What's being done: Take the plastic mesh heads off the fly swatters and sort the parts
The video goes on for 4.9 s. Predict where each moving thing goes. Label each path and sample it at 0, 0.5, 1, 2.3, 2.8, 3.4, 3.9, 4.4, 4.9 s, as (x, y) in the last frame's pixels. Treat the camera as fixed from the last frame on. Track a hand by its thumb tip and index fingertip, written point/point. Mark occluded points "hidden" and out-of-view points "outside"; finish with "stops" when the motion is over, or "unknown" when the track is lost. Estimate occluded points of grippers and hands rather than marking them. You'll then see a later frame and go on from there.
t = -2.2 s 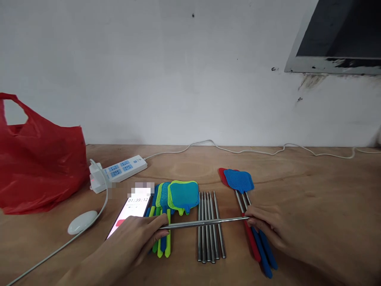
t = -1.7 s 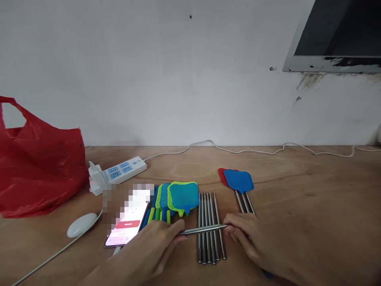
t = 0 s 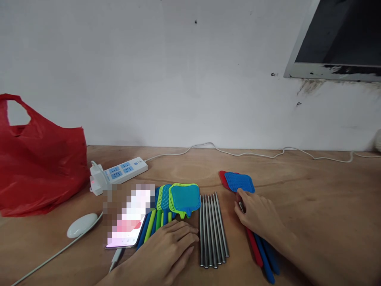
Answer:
red mesh swatter head: (223, 178) (220, 182) (211, 173) (250, 188) (252, 193) (256, 187) (263, 193) (263, 182) (246, 178)
red handle grip: (255, 247) (248, 249) (260, 239) (193, 240) (197, 238) (197, 235) (203, 236) (187, 231) (180, 231)
telescopic metal rod: (241, 207) (235, 208) (230, 200) (219, 216) (220, 218) (220, 215) (223, 220) (221, 219) (232, 239)
left hand: (192, 250)/(206, 250) (192, 250)/(202, 254) (191, 246)/(201, 251) (197, 244)/(186, 255) (196, 243)/(192, 263) (198, 241)/(191, 262) (197, 239)/(184, 268) (192, 235)/(184, 251) (189, 222)/(184, 226)
right hand: (239, 203)/(240, 205) (237, 210)/(233, 208) (231, 200)/(232, 194) (232, 204)/(225, 205) (233, 206)/(228, 208) (235, 202)/(230, 203) (235, 206)/(234, 208) (240, 194)/(240, 199) (236, 198)/(235, 205)

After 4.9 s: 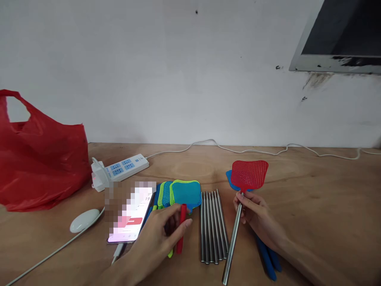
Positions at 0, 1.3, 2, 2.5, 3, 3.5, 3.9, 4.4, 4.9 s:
red mesh swatter head: (249, 175) (200, 213) (191, 210) (194, 218) (200, 197) (183, 195) stops
red handle grip: (181, 228) (176, 241) stops
telescopic metal rod: (234, 237) (265, 258) (224, 227) (262, 236) (260, 236) (264, 234) (255, 231) (228, 218) (209, 222)
left hand: (191, 218)/(185, 223) (181, 207)/(181, 214) (177, 197)/(173, 209) (182, 200)/(182, 211) (185, 208)/(190, 198) (177, 198)/(178, 201) (178, 203)/(179, 207) (184, 212)/(185, 224) (190, 227)/(185, 235)
right hand: (238, 195)/(237, 203) (227, 229)/(242, 254) (219, 227)/(234, 251) (229, 201)/(220, 208) (227, 208)/(217, 204) (239, 192)/(228, 205) (250, 185)/(244, 205) (235, 195)/(237, 211) (224, 217)/(219, 217)

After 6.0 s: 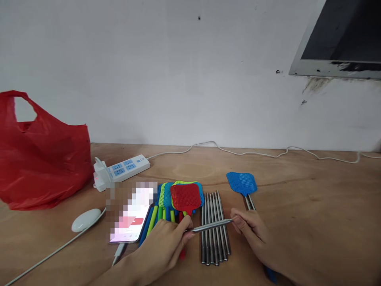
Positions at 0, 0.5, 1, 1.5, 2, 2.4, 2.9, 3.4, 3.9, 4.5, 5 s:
telescopic metal rod: (207, 226) (207, 224) (203, 223) (204, 232) (208, 233) (209, 225) (205, 236) (207, 228) (247, 224) (227, 220) (227, 220)
blue handle grip: (278, 260) (278, 260) (278, 260) (278, 260) (278, 260) (278, 260) (278, 260) (278, 260) (278, 260) (278, 260) (270, 247)
left hand: (188, 231)/(188, 238) (190, 228)/(188, 239) (191, 230)/(186, 237) (193, 237)/(186, 251) (183, 239)/(174, 262) (172, 235)/(164, 248) (177, 243)/(171, 253) (194, 243)/(189, 250) (197, 245)/(197, 254) (192, 241)/(195, 250) (190, 239)/(191, 251)
right hand: (231, 214)/(243, 236) (227, 217)/(234, 234) (219, 218)/(228, 230) (222, 222)/(241, 242) (237, 222)/(247, 240) (251, 219)/(247, 224) (247, 229)/(250, 243) (229, 214)/(231, 230) (233, 183)/(232, 190) (235, 189)/(240, 200) (241, 195)/(250, 205)

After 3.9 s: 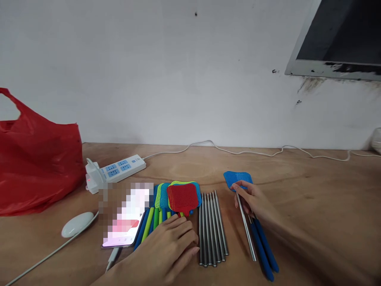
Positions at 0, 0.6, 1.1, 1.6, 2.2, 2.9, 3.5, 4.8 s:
telescopic metal rod: (245, 225) (226, 222) stops
blue mesh swatter head: (240, 180) (240, 180) (240, 182) (230, 181) (237, 170) (231, 169) (238, 168) (249, 175)
blue handle grip: (268, 248) (268, 248) (268, 249) (276, 250) (279, 243) (269, 256) (240, 263) (218, 269)
telescopic metal rod: hidden hidden hidden (239, 197) (250, 193) (245, 206) (236, 210) (230, 218)
blue fly swatter: (252, 224) (252, 224) (252, 224) (241, 215) stops
left hand: (195, 247)/(195, 256) (190, 243)/(193, 252) (187, 241)/(189, 253) stops
right hand: (231, 183)/(230, 190) (233, 189)/(238, 200) (239, 195)/(248, 205) (240, 199)/(244, 204) (243, 190)/(246, 190) (237, 191)/(235, 196) (236, 194)/(226, 193) (233, 201)/(232, 204)

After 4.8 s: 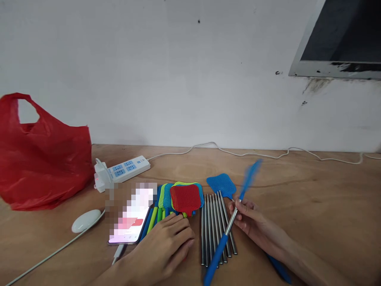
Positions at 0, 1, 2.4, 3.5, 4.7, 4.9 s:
blue mesh swatter head: (251, 176) (253, 187) (262, 183) (253, 177) (222, 178) (213, 187)
blue handle grip: (215, 260) (200, 250) (199, 236) (171, 229) (170, 243) (170, 243)
telescopic metal rod: (232, 218) (222, 220) (229, 211) (233, 225) (267, 242) (268, 248)
left hand: (189, 241)/(190, 252) (200, 269)/(194, 262) (191, 233)/(183, 264) (182, 213)/(176, 197) (174, 210)/(177, 207) (176, 209)/(180, 197)
right hand: (236, 203)/(234, 205) (233, 207)/(228, 205) (246, 195)/(243, 198) (241, 194)/(238, 203) (238, 198)/(235, 213) (234, 210)/(236, 227)

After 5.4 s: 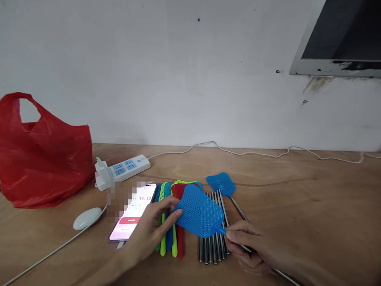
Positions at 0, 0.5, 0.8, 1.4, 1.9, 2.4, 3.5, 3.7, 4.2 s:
blue mesh swatter head: (199, 211) (194, 213) (193, 210) (190, 210) (202, 200) (183, 191) (186, 193) stops
telescopic metal rod: (262, 260) (230, 232) (231, 230) (261, 240) (260, 242) (259, 240) (255, 233) (216, 205) (206, 216)
left hand: (182, 209)/(182, 213) (184, 205)/(181, 193) (183, 202)/(182, 192) (177, 197)/(180, 193) (184, 205)/(187, 198) (177, 201)/(177, 195) (183, 214)/(184, 224) (181, 212)/(184, 215) (187, 222)/(188, 224)
right hand: (227, 229)/(240, 251) (219, 229)/(235, 246) (218, 228)/(227, 245) (230, 200)/(221, 211) (228, 211)/(214, 206) (231, 207)/(220, 200) (244, 189)/(239, 198) (238, 195)/(232, 197) (223, 216)/(219, 213)

